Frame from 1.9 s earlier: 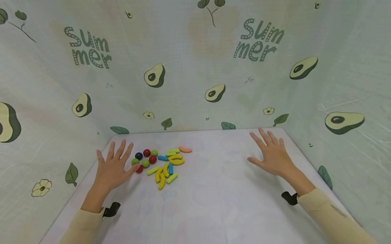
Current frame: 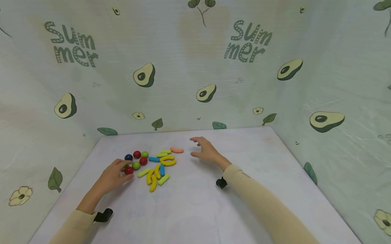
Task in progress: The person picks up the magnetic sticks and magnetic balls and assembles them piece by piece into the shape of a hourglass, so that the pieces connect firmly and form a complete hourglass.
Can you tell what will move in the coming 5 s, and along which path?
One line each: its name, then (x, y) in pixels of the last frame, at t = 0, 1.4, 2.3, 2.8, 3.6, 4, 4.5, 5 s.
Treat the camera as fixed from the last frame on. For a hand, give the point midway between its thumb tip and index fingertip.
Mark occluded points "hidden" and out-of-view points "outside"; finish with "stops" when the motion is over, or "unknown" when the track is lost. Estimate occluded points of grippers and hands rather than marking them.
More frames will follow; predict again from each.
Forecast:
pink curved magnetic stick: (177, 150) (177, 151) (180, 156) (180, 156) (181, 156) (183, 156) stops
right hand: (191, 147) (177, 154) (178, 157) (178, 158) (178, 157) (182, 156) stops

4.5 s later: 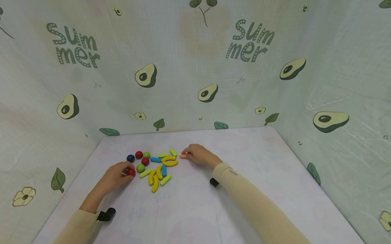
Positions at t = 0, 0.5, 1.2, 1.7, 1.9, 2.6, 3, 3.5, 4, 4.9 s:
pink curved magnetic stick: (185, 156) (186, 156) (201, 153) (217, 160) (221, 162) (223, 164) (224, 165) stops
red magnetic ball: (131, 173) (133, 171) (132, 171) (132, 171) (132, 171) (137, 168) (152, 164) (176, 161) (195, 161) (211, 163)
left hand: (132, 176) (134, 174) (133, 174) (133, 175) (133, 175) (138, 171) (154, 167) (178, 164) (198, 163) (215, 165)
right hand: (183, 157) (185, 157) (202, 155) (219, 161) (222, 163) (224, 165) stops

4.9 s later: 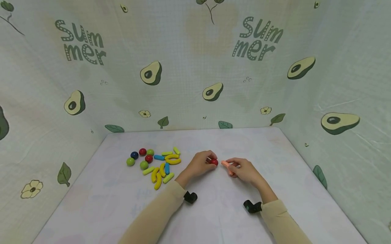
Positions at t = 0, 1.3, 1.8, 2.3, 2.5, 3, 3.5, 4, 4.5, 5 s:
pink curved magnetic stick: (228, 167) (226, 172) (229, 174) (232, 178) stops
red magnetic ball: (214, 163) (219, 164) (221, 165) (224, 166) stops
left hand: (218, 164) (222, 166) (222, 167) (225, 169) (225, 168) (226, 168) (219, 164) (187, 152) (174, 156) (175, 157)

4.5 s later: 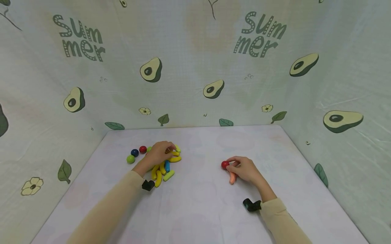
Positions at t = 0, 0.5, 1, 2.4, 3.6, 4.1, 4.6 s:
yellow curved magnetic stick: (173, 154) (173, 154) (176, 151) (201, 156) (216, 161) (216, 162) (220, 162)
left hand: (174, 154) (176, 155) (176, 153) (202, 157) (218, 163) stops

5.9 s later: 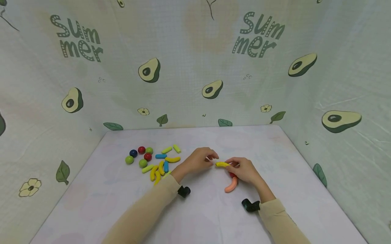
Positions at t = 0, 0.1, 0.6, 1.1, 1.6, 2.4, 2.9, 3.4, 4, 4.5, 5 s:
green magnetic ball: (143, 163) (143, 163) (143, 163) (143, 163) (143, 163) (144, 158) (162, 156) (186, 158) (206, 163) (212, 165) (213, 164)
left hand: (217, 163) (212, 161) (177, 150) (156, 157) (146, 165) (145, 161) (164, 158) (189, 161) (210, 166) (216, 167) (217, 167)

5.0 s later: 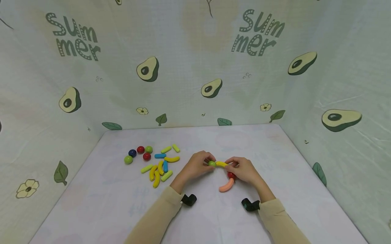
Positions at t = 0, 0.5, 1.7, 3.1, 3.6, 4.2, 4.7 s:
red magnetic ball: (232, 175) (232, 176) (233, 180) (233, 183) stops
left hand: (216, 167) (217, 167) (218, 168) (220, 168) (206, 155) (185, 150) (177, 154)

